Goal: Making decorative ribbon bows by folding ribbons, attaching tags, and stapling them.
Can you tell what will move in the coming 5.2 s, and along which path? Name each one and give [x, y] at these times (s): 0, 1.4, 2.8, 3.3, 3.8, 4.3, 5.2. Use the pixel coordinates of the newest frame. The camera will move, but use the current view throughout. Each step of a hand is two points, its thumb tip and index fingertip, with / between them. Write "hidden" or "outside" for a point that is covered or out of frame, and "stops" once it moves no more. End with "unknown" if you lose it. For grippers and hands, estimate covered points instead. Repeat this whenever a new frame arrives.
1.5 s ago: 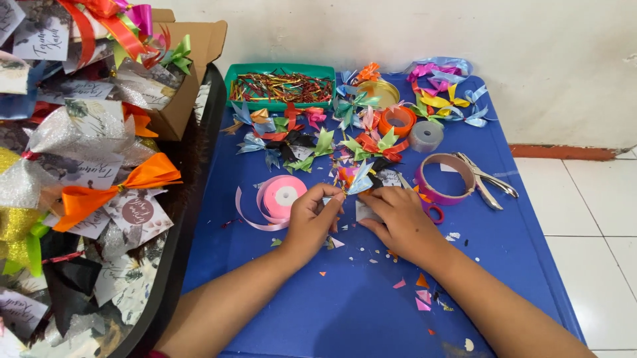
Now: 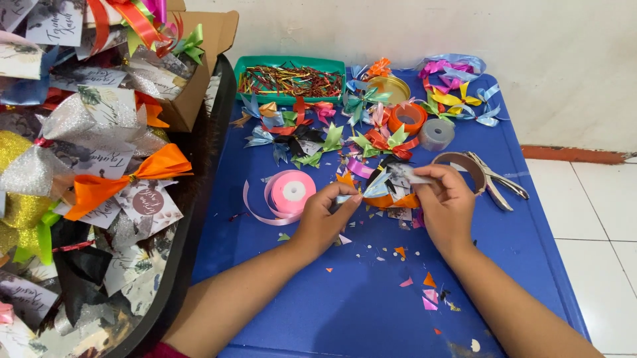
light blue ribbon bow: [366, 191] [364, 187] [379, 219] [374, 206] [374, 206] [366, 202] [367, 202]
printed paper gift tag: [403, 178] [370, 199] hidden hidden hidden hidden [375, 220]
left hand: [356, 196]/[359, 197] [351, 190]/[357, 197] [365, 217]/[365, 223] [360, 205]/[362, 212] [361, 205]/[361, 212] [359, 198]/[357, 193] [366, 207]/[362, 204]
right hand: [415, 178]/[415, 173] [379, 203]/[379, 197] [376, 201]/[375, 199] [383, 203]/[372, 191] [384, 203]/[374, 192] [377, 208]/[369, 195] [374, 208]/[371, 200]

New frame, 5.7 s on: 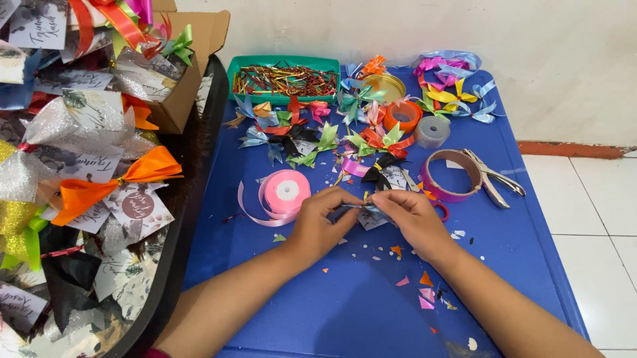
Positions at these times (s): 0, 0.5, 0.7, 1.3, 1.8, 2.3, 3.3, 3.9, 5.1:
light blue ribbon bow: [363, 206] [364, 215] [359, 213] [349, 209] [350, 203] [351, 209] [355, 210] [357, 211] [351, 212]
printed paper gift tag: [372, 219] [376, 233] [376, 228] [370, 229] [367, 226] [367, 236] [365, 234] [363, 235] [359, 241]
left hand: [357, 209]/[364, 204] [363, 220]/[365, 212] [362, 218]/[365, 212] [359, 212]/[358, 210] [357, 207]/[357, 203] [364, 216]/[361, 198] [360, 212]/[361, 204] [359, 220]/[363, 203] [359, 221]/[360, 200]
right hand: [377, 199]/[368, 202] [370, 206]/[365, 203] [369, 204]/[367, 201] [366, 209]/[358, 208] [363, 208]/[354, 203] [367, 209]/[363, 204] [365, 214]/[362, 209] stops

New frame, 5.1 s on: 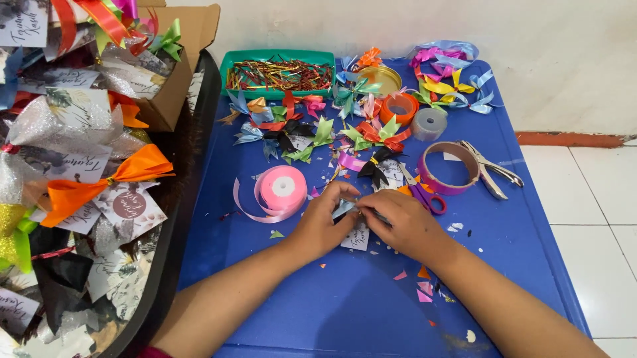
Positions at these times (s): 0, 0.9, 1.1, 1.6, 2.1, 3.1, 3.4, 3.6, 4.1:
light blue ribbon bow: [348, 207] [349, 204] [356, 203] [356, 204] [352, 200] [357, 190] [357, 191] [359, 194] [362, 189]
printed paper gift tag: [356, 236] [354, 233] [356, 227] [361, 224] [360, 225] [361, 210] [361, 216] [362, 219] [367, 211]
left hand: [356, 216]/[357, 194] [354, 214]/[357, 195] [354, 211]/[356, 195] [354, 210]/[357, 194] [357, 210]/[354, 190] [346, 196]/[340, 191] [353, 207]/[357, 209] [357, 216]/[369, 223] [344, 206]/[356, 210]
right hand: [366, 209]/[358, 201] [367, 209]/[361, 202] [362, 210]/[362, 197] [367, 209]/[363, 203] [367, 204]/[360, 196] [371, 195]/[365, 185] [370, 199]/[366, 186] [371, 200]/[365, 189] [374, 192]/[367, 184]

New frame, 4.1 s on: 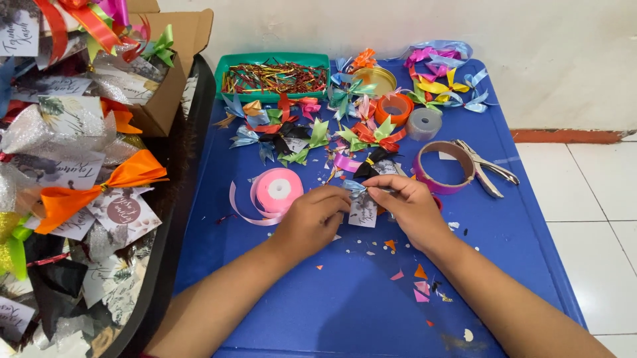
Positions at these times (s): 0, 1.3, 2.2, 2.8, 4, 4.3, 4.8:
light blue ribbon bow: [357, 189] [352, 186] [347, 190] [351, 192] [379, 129] outside outside
printed paper gift tag: [363, 211] [359, 207] [350, 215] [357, 214] [382, 144] [53, 27] outside
left hand: [340, 206]/[352, 210] [351, 199]/[346, 185] [345, 198]/[345, 186] [352, 200]/[353, 188] [336, 208]/[341, 193] [335, 213]/[339, 202] [334, 207]/[337, 195]
right hand: [370, 192]/[363, 184] [370, 192]/[378, 182] [361, 208]/[350, 194] [365, 202]/[362, 190] [388, 154]/[388, 157] [171, 64]/[186, 22] outside

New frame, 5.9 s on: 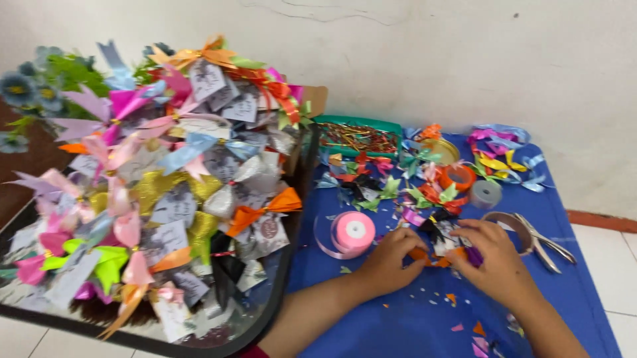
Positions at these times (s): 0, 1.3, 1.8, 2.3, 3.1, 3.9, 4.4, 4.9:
orange ribbon strip: [438, 259] [455, 241] [533, 209] [525, 206] stops
black ribbon bow with tag: [436, 226] [436, 226] [436, 226] [436, 226] [436, 226] [440, 243] [448, 264] [446, 244]
small stack of printed tags: [445, 245] [445, 245] [445, 245] [445, 245] [445, 245] [446, 257] [441, 274] [444, 283]
left hand: [421, 263]/[425, 253] [415, 245]/[420, 244] [415, 255]/[423, 249] [429, 270]/[431, 243] [424, 274]/[426, 243] [434, 275]/[442, 248] [442, 294]/[461, 258] [435, 273]/[446, 238]
right hand: [449, 258]/[453, 237] [487, 235]/[482, 238] [549, 224]/[578, 198] [445, 262]/[441, 241] [440, 285]/[429, 267] [465, 256]/[459, 227] [447, 274]/[443, 254] [461, 253]/[451, 235]

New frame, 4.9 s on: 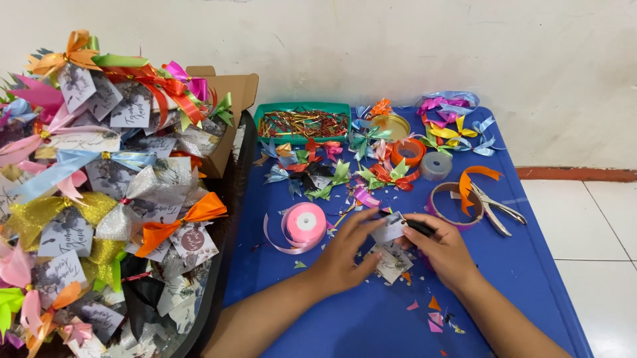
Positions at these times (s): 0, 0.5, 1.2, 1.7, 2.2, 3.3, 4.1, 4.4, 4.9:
black ribbon bow with tag: [400, 225] [396, 221] [390, 231] [394, 231] [387, 233] [385, 231] [381, 233] [377, 236] [381, 230]
left hand: [377, 257]/[384, 221] [373, 241]/[381, 229] [369, 233]/[372, 230] [375, 251]/[384, 228] [378, 245]/[382, 238] [374, 248]/[373, 249] [371, 250]/[371, 248] [372, 249]/[372, 248] [373, 244]/[372, 242]
right hand: [409, 233]/[400, 216] [410, 226]/[402, 214] [398, 239]/[401, 233] [407, 235]/[406, 232] [389, 249]/[388, 242] [392, 241]/[391, 249] [390, 244]/[387, 245] [391, 247]/[388, 243] [395, 241]/[391, 232]

